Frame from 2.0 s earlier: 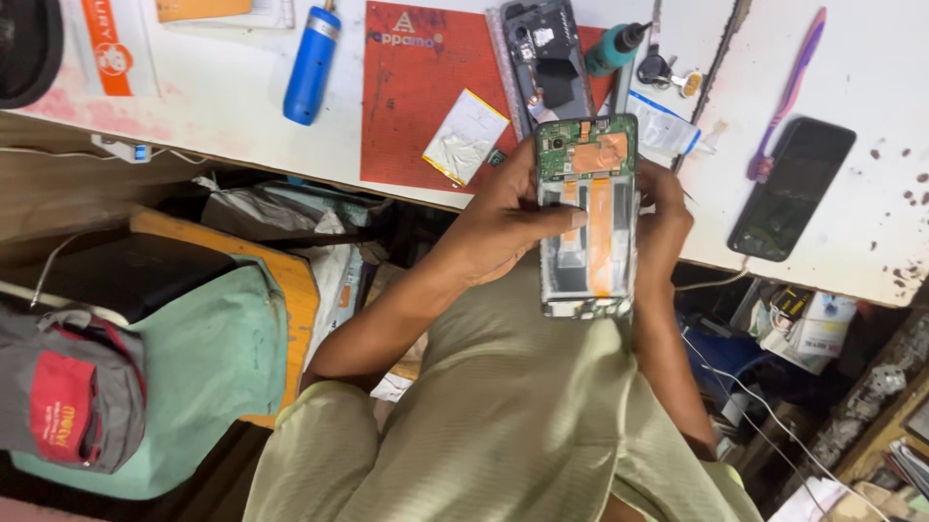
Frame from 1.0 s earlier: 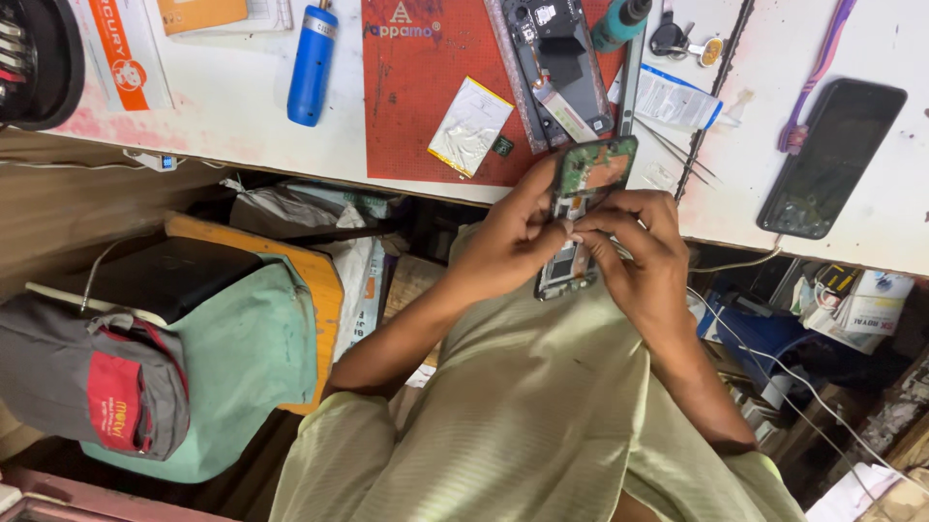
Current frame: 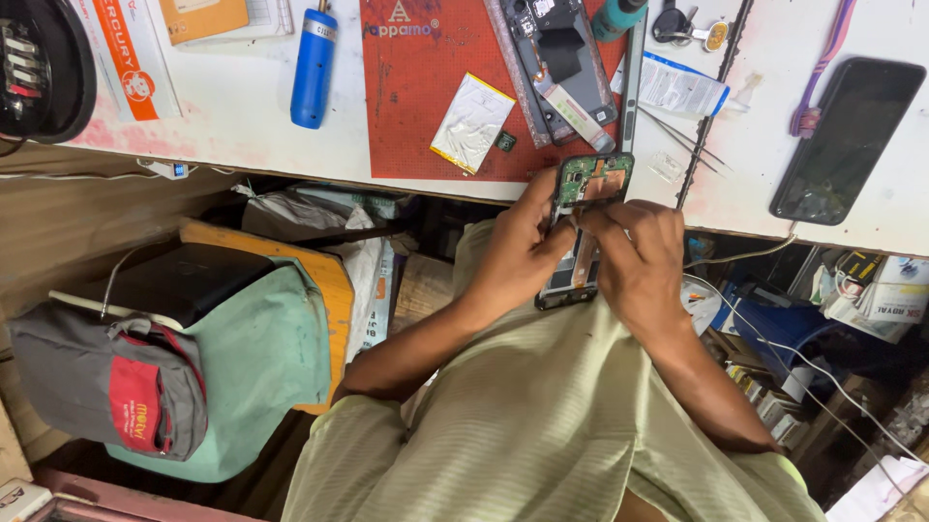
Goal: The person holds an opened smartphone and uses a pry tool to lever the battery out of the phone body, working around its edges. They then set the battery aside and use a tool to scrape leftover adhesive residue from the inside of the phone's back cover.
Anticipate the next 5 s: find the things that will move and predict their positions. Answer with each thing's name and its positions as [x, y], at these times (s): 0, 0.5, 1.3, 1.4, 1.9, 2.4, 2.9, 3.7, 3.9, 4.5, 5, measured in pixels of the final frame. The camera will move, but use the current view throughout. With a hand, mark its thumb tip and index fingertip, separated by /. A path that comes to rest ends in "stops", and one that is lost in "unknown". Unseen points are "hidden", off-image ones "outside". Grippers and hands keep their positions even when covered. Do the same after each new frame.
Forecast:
smartphone body frame with circuit board: [582, 229] [579, 225] [564, 214] [563, 235] [564, 239] [567, 239] [563, 225] [562, 198] [557, 195] [550, 181] [548, 169]
left hand: [570, 222]/[578, 167] [565, 217]/[562, 160] [548, 207]/[555, 141] [544, 224]/[560, 161] [563, 260]/[568, 175] [545, 259]/[555, 184] [542, 241]/[545, 169] [552, 189]/[540, 150] [547, 189]/[527, 163] [546, 176]/[536, 156] [545, 165]/[534, 155]
right hand: [604, 237]/[584, 217] [603, 268]/[588, 248] [611, 267]/[613, 262] [623, 264]/[623, 261] [561, 276]/[570, 239] [651, 255]/[655, 263] [683, 215]/[693, 199] [570, 226]/[587, 191] [562, 226]/[583, 188] [550, 222]/[579, 187] [542, 220]/[570, 185]

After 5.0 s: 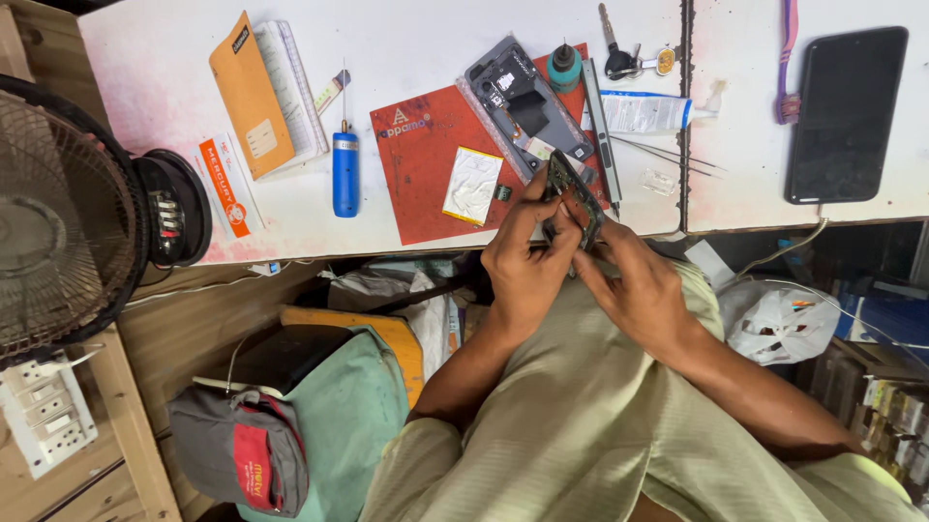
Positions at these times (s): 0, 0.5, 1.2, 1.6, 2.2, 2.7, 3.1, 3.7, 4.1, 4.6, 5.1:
smartphone body frame with circuit board: [570, 212] [567, 202] [570, 199] [570, 197] [584, 199] [585, 194] [612, 149] [634, 133] [644, 124] [566, 166] [524, 214]
left hand: [566, 209]/[553, 203] [559, 201]/[548, 191] [565, 197]/[548, 191] [560, 193]/[545, 190] [560, 198]/[556, 173] [549, 216]/[566, 191] [574, 230]/[581, 217] [580, 245]/[587, 230] [576, 241]/[574, 231] [597, 180]/[538, 95] [455, 167]/[518, 111]
right hand: [579, 258]/[596, 221] [572, 249]/[594, 209] [574, 246]/[597, 206] [571, 243]/[596, 204] [587, 224]/[603, 190] [610, 191]/[613, 163] [635, 144]/[645, 117] [656, 128]/[673, 105] [664, 127]/[684, 97] [586, 190]/[593, 154] [604, 198]/[605, 175]

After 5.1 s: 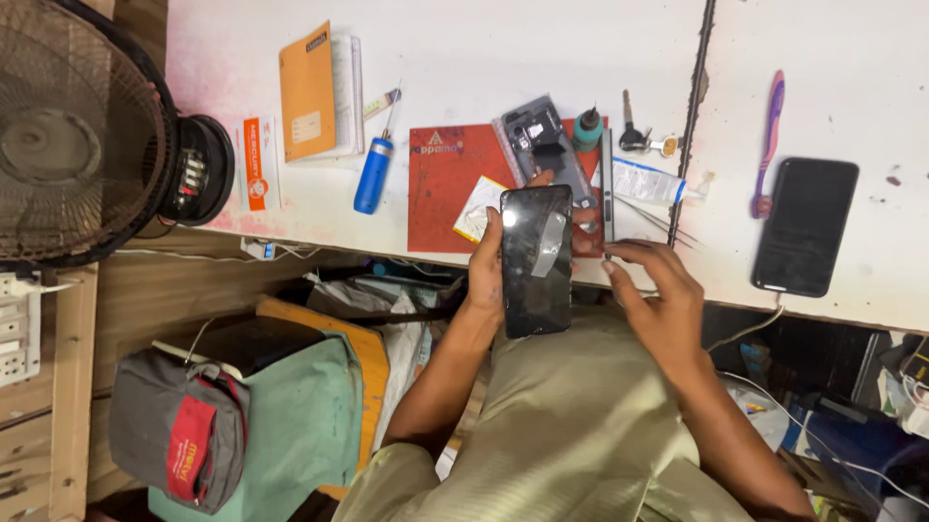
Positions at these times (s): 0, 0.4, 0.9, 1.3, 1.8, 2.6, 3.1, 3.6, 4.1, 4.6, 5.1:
smartphone body frame with circuit board: [537, 261] [563, 304] [578, 343] [574, 339] [571, 342] [599, 330] [637, 327] [596, 333] [559, 316] [534, 287] [549, 263]
phone display panel with orange flex cable: [537, 261] [558, 304] [572, 342] [570, 337] [607, 349] [649, 327] [693, 309] [722, 287] [722, 277] [745, 237] [745, 123]
left hand: [486, 204]/[550, 171] [545, 278]/[583, 231] [575, 330]/[600, 274] [570, 323]/[586, 266] [577, 333]/[576, 266] [629, 325]/[602, 252] [672, 344]/[639, 245] [606, 338]/[593, 250] [534, 298]/[556, 233] [491, 255]/[545, 244] [503, 235]/[564, 227]
right hand: [609, 264]/[614, 245] [607, 262]/[600, 242] [630, 291]/[611, 279] [619, 304]/[626, 271] [608, 363]/[645, 285] [615, 387]/[678, 287] [690, 377]/[685, 287] [731, 341]/[705, 274] [750, 308]/[711, 254] [759, 268]/[761, 221] [759, 131]/[802, 74]

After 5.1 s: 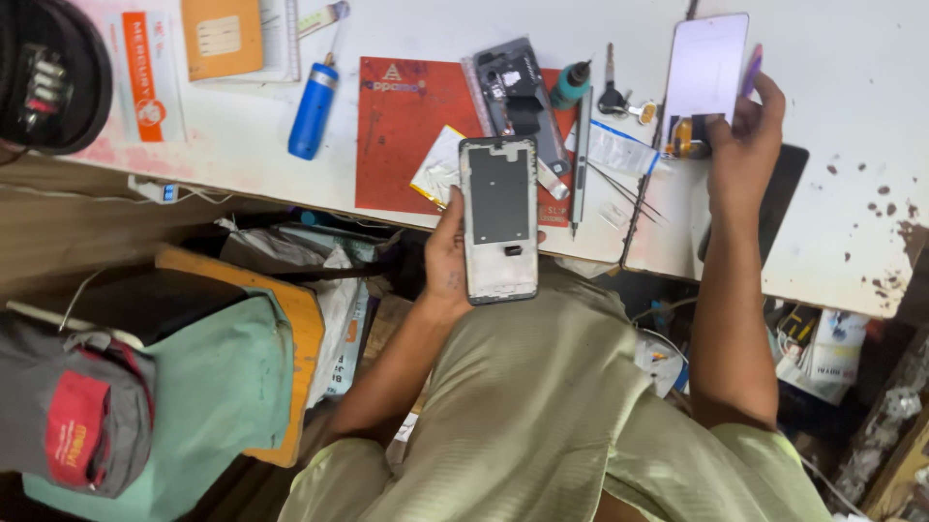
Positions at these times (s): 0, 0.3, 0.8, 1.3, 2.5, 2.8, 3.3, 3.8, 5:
smartphone body frame with circuit board: [499, 220] [508, 205] [532, 209] [537, 212] [531, 216] [515, 206] [542, 224] [579, 237] [556, 230]
left hand: [451, 187]/[517, 182] [456, 185]/[519, 160] [489, 205]/[528, 158] [480, 194]/[552, 176] [518, 235]/[527, 213] [507, 229]/[516, 206] [525, 240]/[535, 222] [562, 285]/[563, 240] [531, 199]/[524, 179]
right hand: [710, 97]/[757, 43] [644, 200]/[662, 166] [535, 280]/[544, 243] [554, 272]/[556, 250] [537, 251]/[548, 215] [544, 250]/[549, 208] [566, 267]/[574, 233] [599, 286]/[611, 245] [566, 296]/[588, 273]

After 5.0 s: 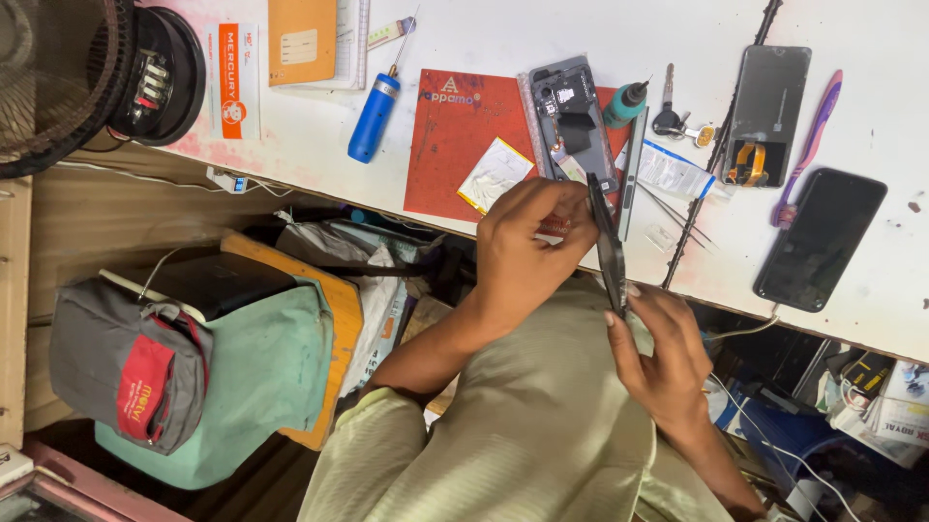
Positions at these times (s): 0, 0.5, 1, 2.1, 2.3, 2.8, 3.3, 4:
smartphone body frame with circuit board: [607, 246] [624, 246] [607, 240] [653, 274] [660, 283] [657, 294] [528, 297] [575, 327]
left hand: [583, 214]/[579, 194] [575, 214]/[573, 194] [575, 214]/[569, 197] [510, 197]/[509, 222] [551, 233]/[542, 211] [590, 252]/[605, 205] [526, 280]/[517, 210] [569, 279]/[624, 260]
right hand: [611, 313]/[636, 293] [631, 309]/[658, 275] [616, 305]/[639, 281] [676, 323]/[694, 289] [677, 333]/[699, 300] [668, 349]/[700, 317] [587, 331]/[588, 297] [718, 288]/[748, 271]

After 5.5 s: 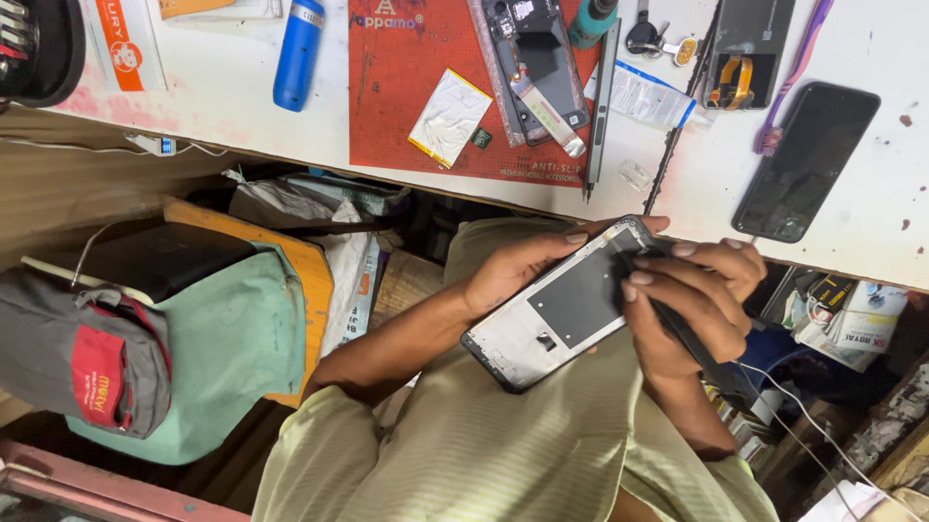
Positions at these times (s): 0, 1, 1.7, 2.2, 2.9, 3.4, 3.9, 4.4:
smartphone body frame with circuit board: [562, 303] [564, 303] [602, 259] [620, 232] [628, 213] [626, 226] stops
thin black scraping tool: [676, 328] [691, 314] [634, 326] [632, 329] [641, 320] [664, 326] [649, 338] [641, 338]
left hand: [573, 240]/[650, 229] [580, 239]/[643, 237] [604, 177]/[670, 187] [610, 154]/[680, 151] [620, 137]/[683, 128] [634, 148]/[696, 143] [637, 151]/[694, 152] [628, 152]/[688, 149]
right hand: [618, 277]/[638, 278] [630, 266]/[649, 266] [583, 292]/[593, 287] [579, 299]/[591, 293] [574, 304]/[584, 292] [596, 320]/[603, 305] [585, 328]/[594, 311] [571, 322]/[583, 310]

